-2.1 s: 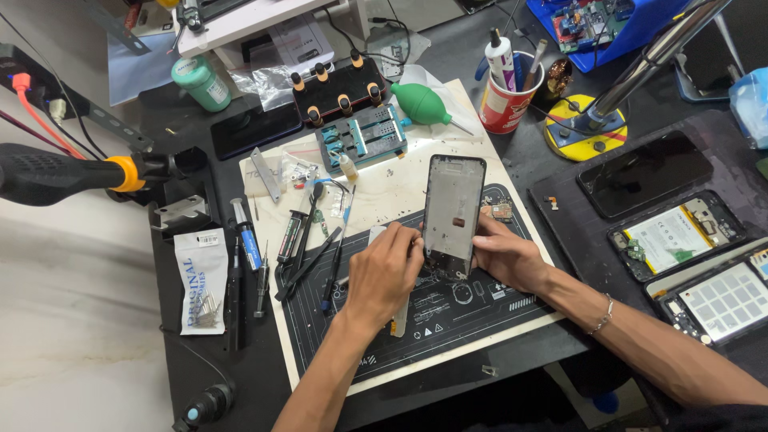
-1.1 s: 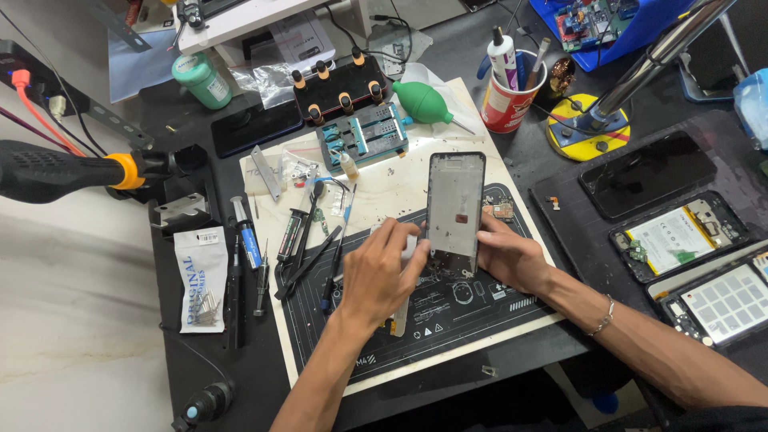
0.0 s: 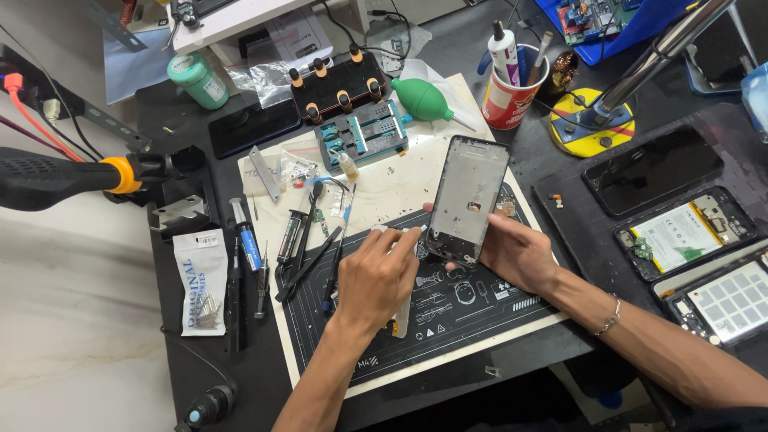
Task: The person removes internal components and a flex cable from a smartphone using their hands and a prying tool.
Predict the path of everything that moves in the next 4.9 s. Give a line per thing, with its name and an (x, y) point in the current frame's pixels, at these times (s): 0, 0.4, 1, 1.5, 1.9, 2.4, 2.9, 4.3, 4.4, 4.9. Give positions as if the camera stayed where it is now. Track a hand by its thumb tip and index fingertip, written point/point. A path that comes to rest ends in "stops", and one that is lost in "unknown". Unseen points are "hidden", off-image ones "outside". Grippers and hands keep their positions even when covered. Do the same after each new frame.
left hand: (409, 251)/(416, 231) (412, 251)/(419, 231) (413, 256)/(424, 233) (412, 251)/(426, 231) (414, 253)/(427, 236) (418, 255)/(431, 237) (421, 257)/(431, 242) (420, 256)/(430, 241) (418, 255)/(430, 238) (410, 250)/(417, 229)
right hand: (492, 213)/(448, 198) (497, 203)/(449, 196) (493, 205)/(445, 202) (491, 207)/(446, 203) (492, 204)/(446, 203) (489, 208)/(447, 207) (490, 208)/(449, 209) (484, 211)/(446, 218) (486, 211)/(449, 215) (482, 217)/(456, 198)

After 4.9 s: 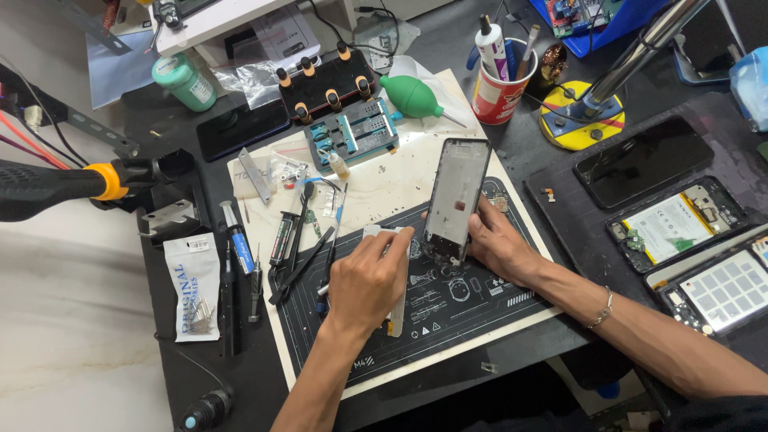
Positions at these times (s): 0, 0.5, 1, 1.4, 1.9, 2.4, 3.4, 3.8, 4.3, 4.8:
smartphone mid-frame with silver plate: (456, 200) (459, 202) (464, 211) (458, 217) (463, 211) stops
right hand: (473, 215)/(448, 196) (468, 225)/(459, 181) (461, 239)/(468, 191) (462, 241)/(462, 196) (465, 237)/(470, 191) (469, 234)/(466, 194) (472, 230)/(460, 198) stops

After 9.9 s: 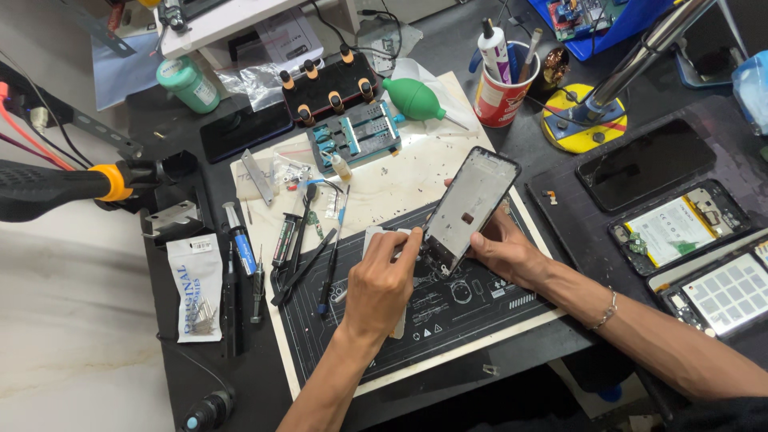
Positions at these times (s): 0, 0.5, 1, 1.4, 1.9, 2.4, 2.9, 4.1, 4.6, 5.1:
smartphone mid-frame with silver plate: (469, 210) (471, 208) (468, 210) (470, 208) (472, 208) (465, 217) (465, 211) (445, 222) stops
left hand: (405, 254)/(416, 227) (400, 255)/(417, 227) (404, 246)/(408, 222) (409, 253)/(415, 228) (402, 255)/(417, 225) (402, 244)/(409, 218) (404, 237)/(401, 229) (420, 255)/(416, 247) stops
right hand: (472, 238)/(454, 185) (478, 229)/(455, 185) (476, 236)/(452, 189) (474, 236)/(456, 184) (478, 232)/(456, 185) (475, 242)/(446, 197) (481, 237)/(450, 203) (466, 251)/(446, 225) (464, 253)/(443, 226) (467, 243)/(443, 223)

